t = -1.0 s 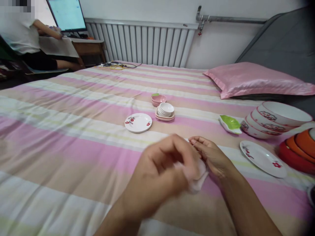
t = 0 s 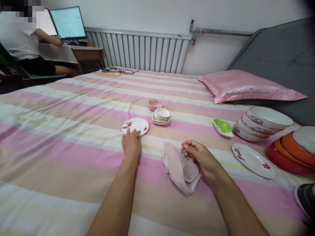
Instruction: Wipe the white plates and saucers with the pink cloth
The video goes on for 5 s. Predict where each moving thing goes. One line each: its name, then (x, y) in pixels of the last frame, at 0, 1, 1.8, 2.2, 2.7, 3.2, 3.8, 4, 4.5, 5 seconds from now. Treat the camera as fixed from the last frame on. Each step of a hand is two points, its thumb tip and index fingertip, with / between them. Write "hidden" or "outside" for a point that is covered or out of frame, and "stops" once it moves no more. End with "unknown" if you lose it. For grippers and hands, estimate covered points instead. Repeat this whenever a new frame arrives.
pink cloth: (181, 168) (179, 172) (213, 150) (210, 149) (206, 147) (184, 153) (186, 150) (190, 155) (194, 164) (191, 174)
white plate with red flowers: (135, 127) (158, 123) (168, 144) (169, 144) (176, 148) (172, 154) (176, 154) (182, 165) (187, 176) (185, 180)
left hand: (138, 136)/(141, 132) (155, 133)/(160, 130) (160, 143)/(153, 144) (168, 148)/(164, 149) (168, 140)/(170, 140) (172, 138)/(174, 138) (172, 139)/(180, 140) (176, 142)/(184, 148) (184, 151)/(186, 146) (184, 151)/(185, 152)
right hand: (183, 145)/(183, 146) (178, 159)/(176, 156) (235, 128)/(236, 128) unknown

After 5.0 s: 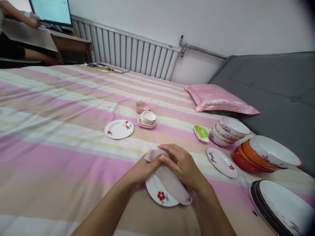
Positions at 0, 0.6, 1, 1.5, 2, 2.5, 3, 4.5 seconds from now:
pink cloth: (170, 178) (172, 172) (167, 161) (175, 159) (172, 172) (169, 163) (169, 172) (185, 182)
white plate with red flowers: (163, 184) (163, 175) (158, 154) (164, 150) (160, 170) (158, 158) (159, 165) (167, 182)
left hand: (165, 155)/(167, 157) (162, 147)/(165, 158) (144, 138)/(155, 141) (156, 143)/(161, 144) (160, 148)/(159, 156) (154, 143)/(156, 146) (158, 147)/(160, 153) (172, 160)/(169, 168)
right hand: (163, 158)/(159, 147) (167, 150)/(168, 152) (171, 142)/(171, 145) (180, 139)/(179, 141) (168, 149)/(168, 150) (171, 142)/(170, 145) (167, 147)/(164, 136) (179, 142)/(177, 138)

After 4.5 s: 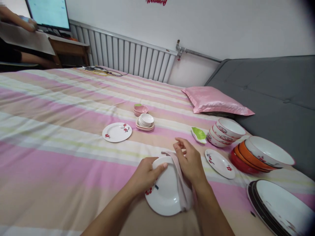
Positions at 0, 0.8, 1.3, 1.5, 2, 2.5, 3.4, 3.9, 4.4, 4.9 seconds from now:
pink cloth: (183, 185) (179, 172) (166, 153) (162, 150) (159, 160) (165, 169) (172, 180) (173, 179) (171, 174) (165, 175)
white plate with red flowers: (165, 186) (164, 173) (151, 158) (149, 158) (143, 155) (154, 164) (159, 171) (162, 174) (159, 168) (155, 161)
left hand: (169, 163)/(167, 171) (161, 153)/(163, 156) (146, 143)/(144, 143) (143, 143)/(142, 142) (140, 142)/(139, 142) (154, 148)/(153, 149) (159, 152)/(156, 160) (161, 156)/(161, 149) (156, 150)/(156, 152) (148, 147)/(146, 149)
right hand: (176, 144)/(175, 141) (174, 153)/(167, 142) (170, 156)/(169, 145) (167, 162)/(169, 160) (164, 187)/(166, 184) (168, 150)/(169, 135) (172, 152)/(165, 144) (167, 154)/(167, 153) (168, 148)/(169, 151) (168, 146)/(168, 148)

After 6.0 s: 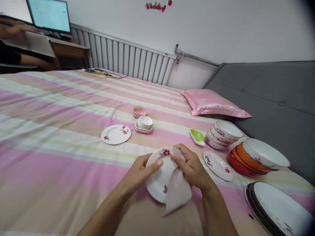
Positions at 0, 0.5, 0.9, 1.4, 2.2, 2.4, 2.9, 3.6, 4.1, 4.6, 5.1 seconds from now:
pink cloth: (178, 189) (174, 189) (168, 180) (160, 176) (183, 186) (178, 185) (168, 180) (162, 176) (170, 175) (177, 192) (173, 187)
white plate with red flowers: (164, 174) (161, 177) (157, 169) (151, 160) (164, 178) (162, 180) (157, 166) (155, 159) (159, 158) (159, 189) (159, 178)
left hand: (164, 160)/(166, 163) (160, 157)/(157, 170) (153, 152)/(154, 161) (141, 148)/(144, 150) (160, 157)/(165, 163) (162, 158)/(163, 170) (152, 151)/(156, 159) (144, 152)/(149, 151) (148, 151)/(156, 145) (165, 169)/(159, 177) (156, 152)/(153, 166)
right hand: (173, 155)/(170, 153) (165, 157)/(162, 153) (164, 151)/(165, 150) (166, 149)/(166, 152) (171, 156)/(170, 157) (167, 158)/(165, 159) (167, 149)/(168, 151) (171, 149)/(171, 152) (173, 146)/(173, 147) (162, 165)/(162, 167) (164, 156)/(164, 157)

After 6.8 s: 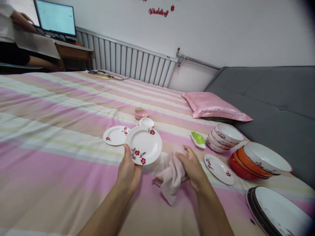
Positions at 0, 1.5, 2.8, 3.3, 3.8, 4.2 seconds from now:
pink cloth: (170, 176) (168, 158) (167, 164) (168, 156) (160, 157) (158, 156)
white plate with red flowers: (144, 145) (157, 156) (156, 155) (158, 157) (152, 147) (144, 145)
left hand: (128, 144)/(135, 138) (147, 151)/(157, 146) (148, 150)/(156, 145) (153, 153)/(159, 148) (140, 148)/(152, 153) (128, 145)/(140, 138)
right hand: (177, 151)/(179, 146) (163, 159)/(155, 144) (164, 158)/(157, 143) (163, 159)/(156, 143) (153, 173)/(140, 158) (159, 164)/(147, 150)

